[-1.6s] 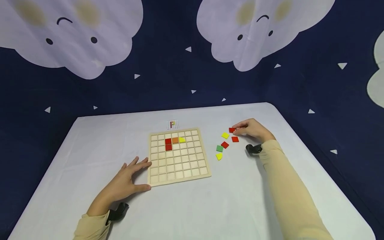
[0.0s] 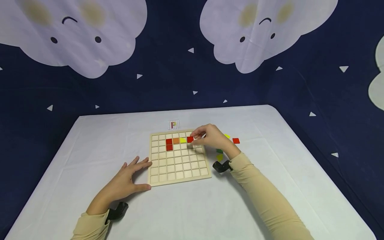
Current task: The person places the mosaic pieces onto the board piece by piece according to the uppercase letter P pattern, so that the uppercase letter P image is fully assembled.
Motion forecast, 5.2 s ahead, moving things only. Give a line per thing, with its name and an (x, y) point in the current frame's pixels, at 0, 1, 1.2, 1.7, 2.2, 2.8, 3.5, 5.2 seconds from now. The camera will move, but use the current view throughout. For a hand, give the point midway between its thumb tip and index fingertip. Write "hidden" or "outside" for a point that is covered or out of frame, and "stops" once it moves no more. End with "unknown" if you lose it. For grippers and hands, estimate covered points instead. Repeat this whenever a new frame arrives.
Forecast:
red square tile: (190, 139) (171, 153) stops
right hand: (192, 141) (173, 154) (172, 155) (172, 156) (172, 156) (172, 155) (189, 142) (229, 147)

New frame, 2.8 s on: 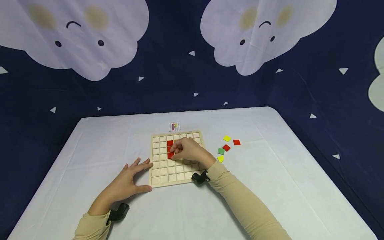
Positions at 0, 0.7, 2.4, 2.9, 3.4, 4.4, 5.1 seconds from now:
red square tile: (226, 148) hidden (227, 148) (227, 149) (225, 148) (197, 146) (178, 157)
right hand: (173, 157) (189, 143) (229, 149) (229, 149) (228, 149) (201, 148) (182, 159)

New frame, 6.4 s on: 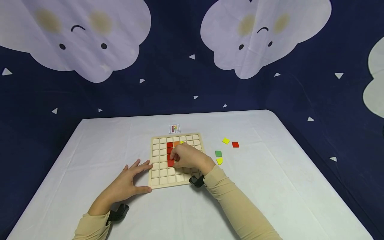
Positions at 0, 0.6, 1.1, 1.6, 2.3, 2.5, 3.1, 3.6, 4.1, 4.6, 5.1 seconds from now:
red square tile: (235, 145) (235, 145) (235, 145) (235, 145) (235, 145) (235, 144) (236, 144) (235, 144) (231, 142) (212, 147) (198, 154)
right hand: (175, 164) (174, 164) (175, 163) (192, 152) (226, 140) (232, 141) (236, 145) (237, 146) (233, 144) (214, 150) (199, 156)

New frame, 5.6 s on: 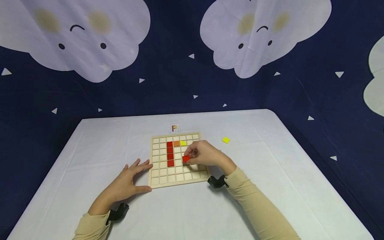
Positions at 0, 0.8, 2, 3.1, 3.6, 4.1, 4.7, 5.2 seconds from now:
red square tile: (186, 159) (172, 170) stops
right hand: (188, 161) (173, 172) (176, 167) (217, 149) (220, 151) stops

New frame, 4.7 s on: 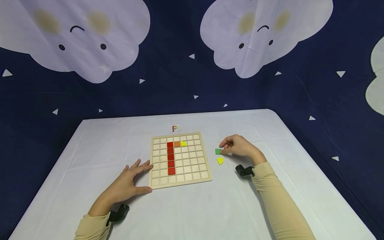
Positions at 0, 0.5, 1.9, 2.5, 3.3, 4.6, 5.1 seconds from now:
green square tile: (218, 151) (218, 151) (202, 148) (186, 151) (179, 156) stops
right hand: (221, 151) (221, 152) (206, 150) (189, 153) (182, 157) (183, 155) (207, 152)

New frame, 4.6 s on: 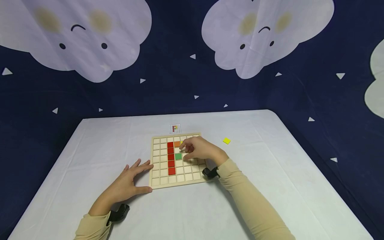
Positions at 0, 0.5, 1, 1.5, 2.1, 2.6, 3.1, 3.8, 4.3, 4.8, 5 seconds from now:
yellow tile with a cut corner: (220, 161) (220, 161) (220, 161) (220, 161) (220, 161) (220, 160) (209, 154) (192, 153) (187, 154) stops
right hand: (183, 156) (207, 152) (221, 160) (221, 162) (221, 163) (220, 162) (210, 156) (192, 155) (187, 156) stops

